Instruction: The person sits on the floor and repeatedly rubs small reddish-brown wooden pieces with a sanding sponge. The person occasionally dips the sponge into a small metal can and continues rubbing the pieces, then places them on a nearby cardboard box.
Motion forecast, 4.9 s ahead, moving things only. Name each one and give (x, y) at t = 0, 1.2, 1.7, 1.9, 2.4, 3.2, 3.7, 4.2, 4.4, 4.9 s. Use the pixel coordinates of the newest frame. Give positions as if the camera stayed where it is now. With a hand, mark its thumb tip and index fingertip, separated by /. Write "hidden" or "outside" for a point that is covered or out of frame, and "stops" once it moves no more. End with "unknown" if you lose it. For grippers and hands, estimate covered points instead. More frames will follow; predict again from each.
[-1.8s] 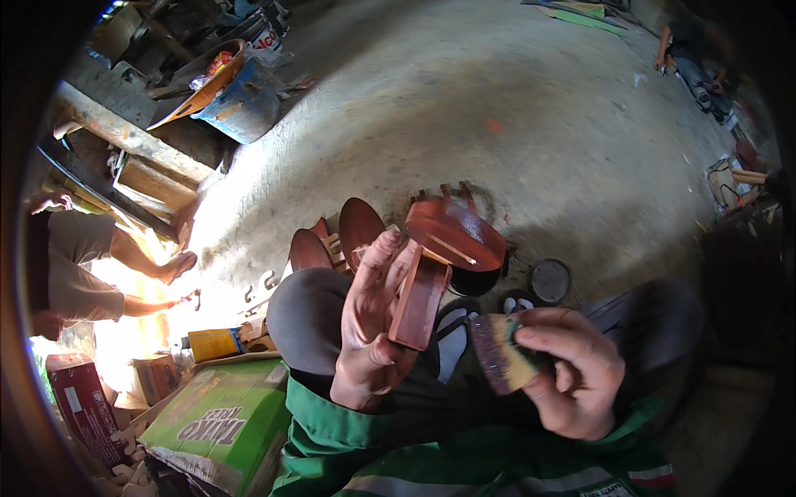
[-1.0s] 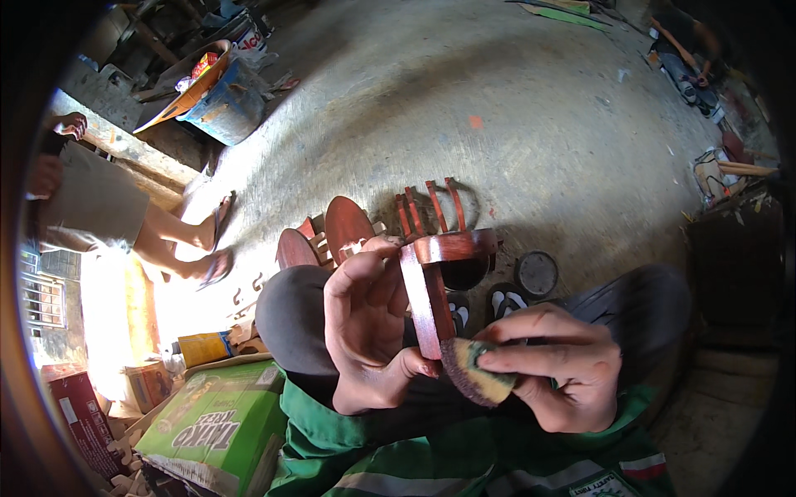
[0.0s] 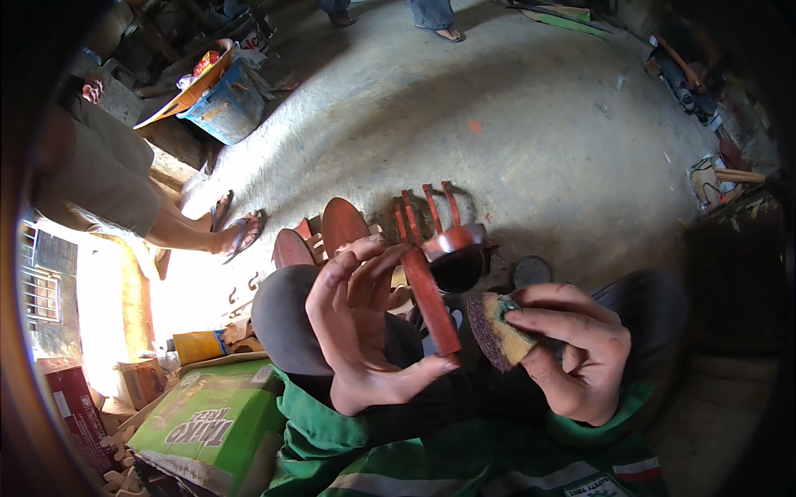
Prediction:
reddish-brown wooden stand with oval base: (429, 283) (444, 282) (430, 281) (422, 281) (401, 264) (424, 248) (430, 263) (433, 258) (444, 267) (438, 267)
stained yellow-green sponge: (500, 331) (470, 325) (465, 349) (472, 367) (458, 380) (416, 380) (511, 322) (517, 302) (509, 289) (457, 338)
left hand: (453, 367)/(320, 246) (464, 351)/(348, 341) (444, 333)/(354, 320) (455, 350)/(291, 323) (402, 354)/(290, 243) (342, 316)/(356, 234) (364, 266)/(436, 270) (359, 284)/(434, 266) (355, 307)/(441, 265) (375, 329)/(426, 274)
right hand: (517, 350)/(507, 312) (508, 344)/(487, 312) (497, 360)/(473, 335) (504, 373)/(476, 353) (471, 389)/(447, 339) (431, 397)/(414, 349) (513, 339)/(534, 282) (520, 315)/(539, 262) (517, 314)/(527, 268) (480, 349)/(474, 314)

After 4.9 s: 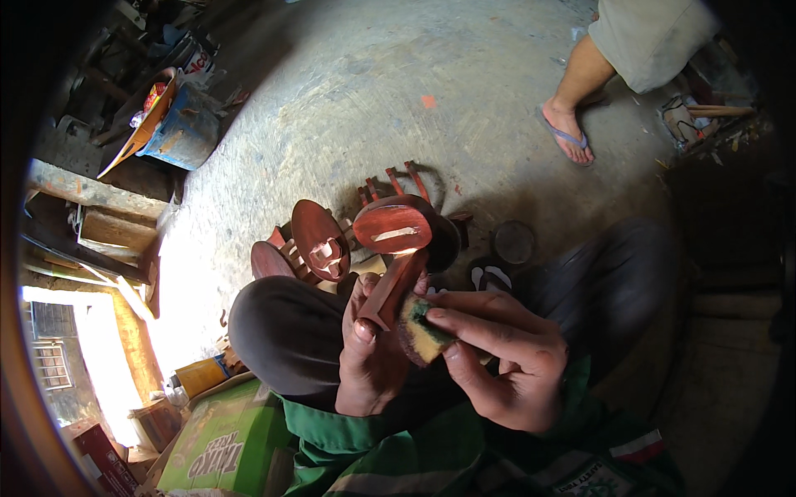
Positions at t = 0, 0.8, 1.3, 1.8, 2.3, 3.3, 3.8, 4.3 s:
reddish-brown wooden stand with oval base: (398, 255) (396, 252) (394, 253) (390, 265) (404, 281) (441, 322) (446, 314) (429, 300)
stained yellow-green sponge: (423, 329) (412, 364) (421, 339) (541, 288) (534, 292) (439, 292) (453, 280) (479, 351)
left hand: (340, 332)/(391, 263) (355, 312)/(367, 263) (368, 324)/(367, 253) (422, 320)/(342, 281) (437, 340)/(339, 278) (474, 366)/(340, 281) (471, 365)/(340, 287) (468, 363)/(338, 292)
right hand: (452, 336)/(435, 301) (443, 377)/(421, 347) (440, 355)/(424, 317) (557, 307)/(548, 275) (549, 306)/(542, 280) (476, 302)/(442, 285) (489, 283)/(452, 270) (504, 346)/(474, 340)

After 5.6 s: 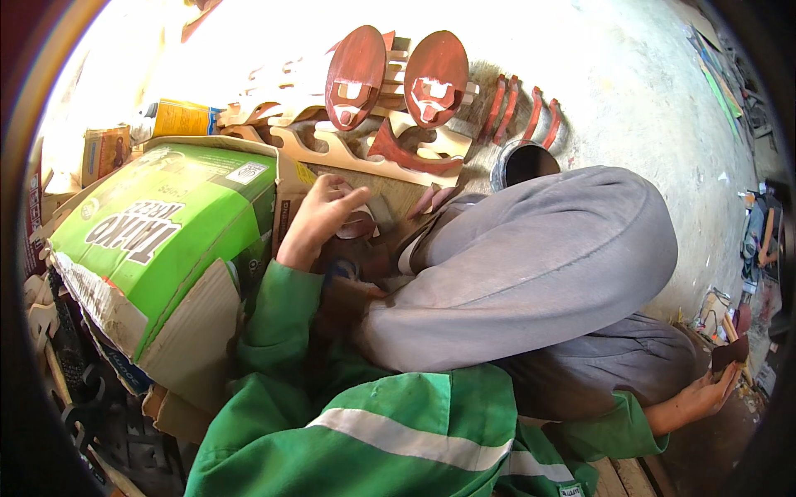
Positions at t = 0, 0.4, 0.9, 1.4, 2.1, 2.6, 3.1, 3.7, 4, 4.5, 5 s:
reddish-brown wooden stand with oval base: (356, 225) (365, 216) (367, 207) (367, 190) (371, 188) (372, 189) (373, 191) (374, 193) (364, 185) hidden hidden
stained yellow-green sponge: (729, 354) (729, 352) (726, 359) (728, 355) (727, 356) (727, 356) (727, 355) (727, 355) (723, 360) (710, 359) (713, 348)
left hand: (356, 183)/(346, 180) (368, 225)/(352, 182) (367, 220)/(357, 177) (371, 209)/(363, 175) (369, 211)/(374, 180) (370, 210)/(376, 181) (372, 213)/(378, 182) (374, 214)/(377, 180) (400, 238)/(407, 194) (409, 193)/(424, 133) (230, 73)/outside
right hand: (715, 364)/(738, 350) (713, 374)/(737, 358) (709, 379)/(732, 363) (711, 378)/(736, 362) (710, 379)/(734, 361) (710, 379)/(734, 362) (710, 380)/(733, 362) (710, 380)/(734, 362) (705, 382)/(729, 367) (695, 385)/(720, 374) (697, 372)/(719, 365)

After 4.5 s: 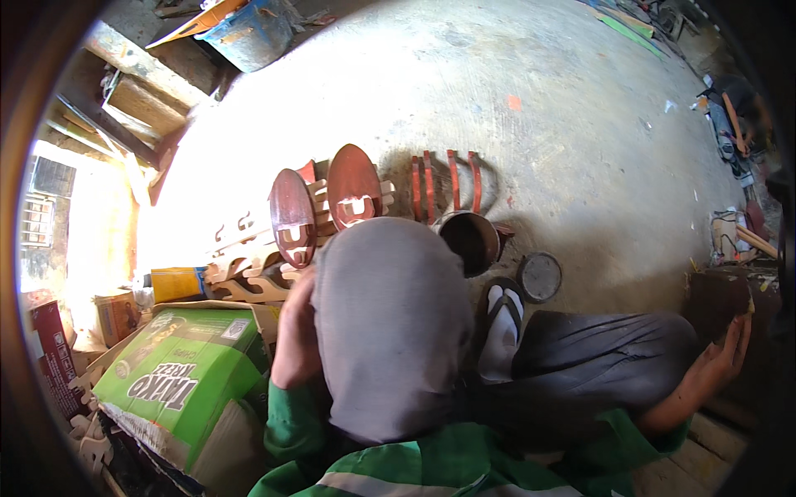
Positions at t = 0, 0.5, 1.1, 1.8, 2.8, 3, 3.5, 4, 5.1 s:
stained yellow-green sponge: (724, 304) (719, 298) (663, 298) (602, 293) (490, 372) (489, 373) (371, 340) hidden hidden
round metal can lid: (540, 276) (540, 276) (540, 276) (540, 276) (540, 276) (540, 276) (540, 276) (540, 276) (467, 243)
left hand: (341, 320)/(329, 274) (177, 323)/(146, 248) (159, 322)/(150, 300) (299, 309)/(327, 280) (442, 328)/(466, 337) (459, 354)/(469, 344) (415, 331)/(435, 316) (437, 282)/(436, 275) (435, 269)/(438, 262)
right hand: (719, 340)/(742, 312) (711, 331)/(733, 308) (680, 312)/(701, 279) (591, 310)/(624, 273) (504, 382)/(513, 302) (500, 384)/(507, 305) (644, 392)/(668, 333) (565, 279)/(574, 276) (496, 243)/(501, 240)

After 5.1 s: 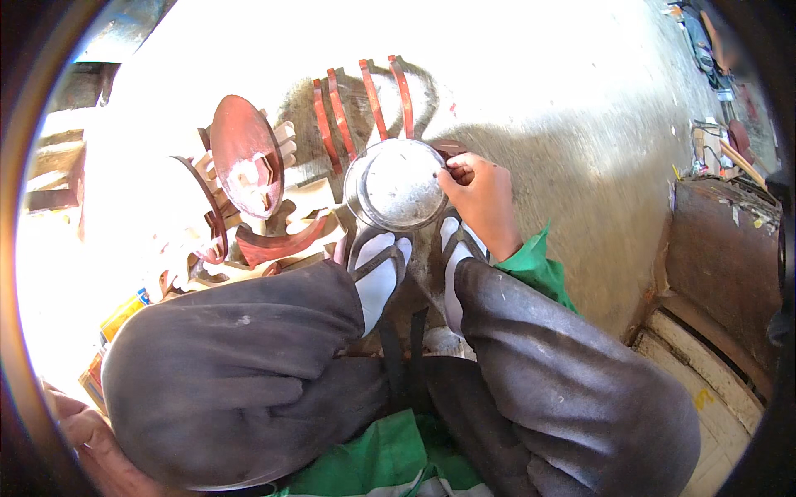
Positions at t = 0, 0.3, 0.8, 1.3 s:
left hand: (373, 212)/(375, 202) (327, 217)/(333, 202) (389, 186)/(393, 177) (352, 167)/(350, 160)
right hand: (442, 171)/(449, 165) (445, 170)/(456, 159) (479, 241)/(478, 241) (481, 251)/(484, 261)

